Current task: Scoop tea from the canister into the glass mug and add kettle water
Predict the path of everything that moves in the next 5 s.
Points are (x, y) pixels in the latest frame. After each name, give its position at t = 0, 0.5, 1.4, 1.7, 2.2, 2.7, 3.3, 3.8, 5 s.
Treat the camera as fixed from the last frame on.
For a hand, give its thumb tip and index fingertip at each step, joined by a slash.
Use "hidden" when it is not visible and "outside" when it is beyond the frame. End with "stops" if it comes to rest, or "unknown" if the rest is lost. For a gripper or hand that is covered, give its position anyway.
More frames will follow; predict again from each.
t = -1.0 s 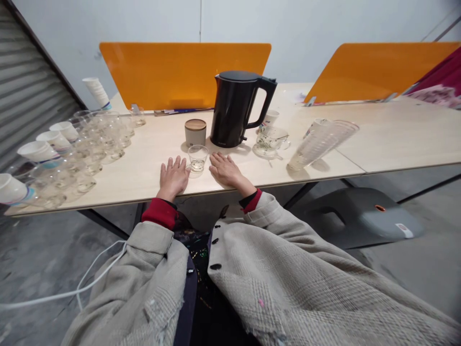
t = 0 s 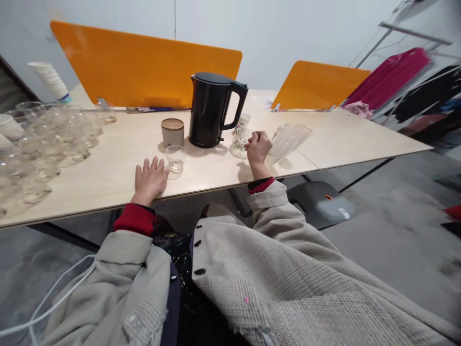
long gold spoon: (246, 142) (217, 134) (183, 154) (183, 155) (184, 154) (185, 153) (184, 156) (236, 132) (251, 139)
right hand: (257, 131)/(248, 134) (249, 121)/(240, 133) (185, 136)/(190, 146) (184, 136)/(189, 146) (187, 135)/(192, 145) (189, 132)/(194, 143) (186, 138)/(191, 148) (263, 118)/(254, 131) (192, 167)/(191, 158)

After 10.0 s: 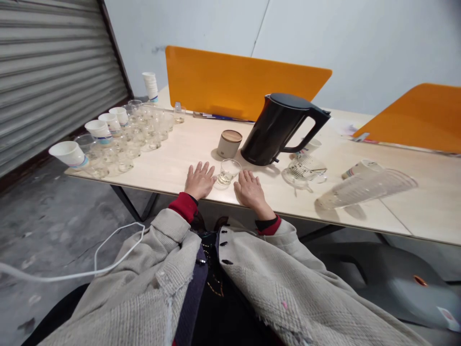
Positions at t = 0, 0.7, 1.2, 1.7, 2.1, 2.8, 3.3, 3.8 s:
clear plastic cup of tea: (228, 172) (228, 172) (229, 172) (227, 173) (218, 160) (154, 154) (151, 152) (150, 152)
left hand: (214, 177)/(213, 167) (215, 177)/(212, 166) (214, 177)/(212, 168) (211, 180)/(208, 175) (214, 195)/(213, 189) (212, 198)/(212, 198) stops
right hand: (237, 182)/(241, 173) (237, 182)/(240, 173) (227, 180)/(234, 162) (222, 175)/(229, 166) (215, 164)/(222, 156) (155, 158)/(161, 149) (149, 158)/(156, 151) (150, 158)/(156, 151)

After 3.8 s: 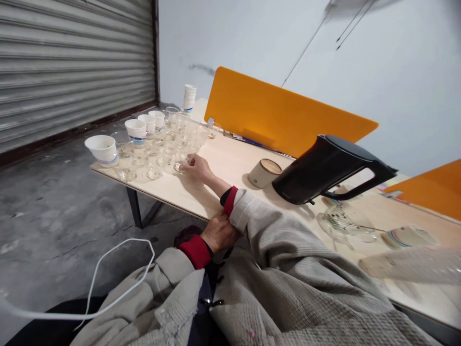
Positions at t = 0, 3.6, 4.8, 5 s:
left hand: (235, 226)/(236, 227) (241, 225)/(245, 220) (241, 225)/(242, 216) (241, 224)/(243, 215)

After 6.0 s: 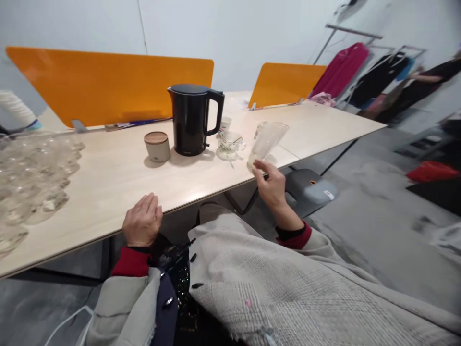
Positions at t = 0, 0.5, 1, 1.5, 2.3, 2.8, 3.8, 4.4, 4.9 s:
empty clear plastic cup: hidden (274, 137) (271, 141) (274, 121) (152, 172) stops
grey ceramic tea canister: (158, 148) (158, 148) (158, 148) (158, 148) (158, 148) (158, 148) (160, 149) (157, 127) (171, 188)
round wooden canister lid: (156, 137) (156, 137) (156, 137) (156, 137) (156, 137) (156, 137) (156, 140) (157, 110) (169, 180)
left hand: (159, 205)/(159, 196) (159, 206)/(159, 197) (161, 208)/(161, 198) (161, 207)/(160, 198) (161, 207)/(161, 198) (161, 208)/(162, 198) (162, 209)/(163, 199) (162, 208)/(162, 199) (169, 204)/(154, 185)
right hand: (254, 168)/(252, 161) (267, 144)/(262, 142) (267, 145)/(264, 144) (275, 125)/(268, 126) (163, 170)/(162, 175) (168, 167)/(166, 175) (148, 150)/(152, 138) (146, 124)/(152, 100) (162, 195)/(157, 171)

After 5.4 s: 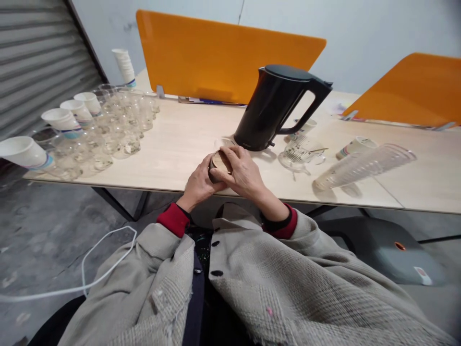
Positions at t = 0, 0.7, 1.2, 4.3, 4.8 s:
long gold spoon: (313, 151) (313, 151) (313, 151) hidden (273, 152)
round wooden canister lid: (222, 161) (261, 142) (271, 166) (276, 167) (276, 167)
right hand: (208, 169)/(216, 148) (245, 144)/(247, 131) (265, 162)/(278, 153) unknown

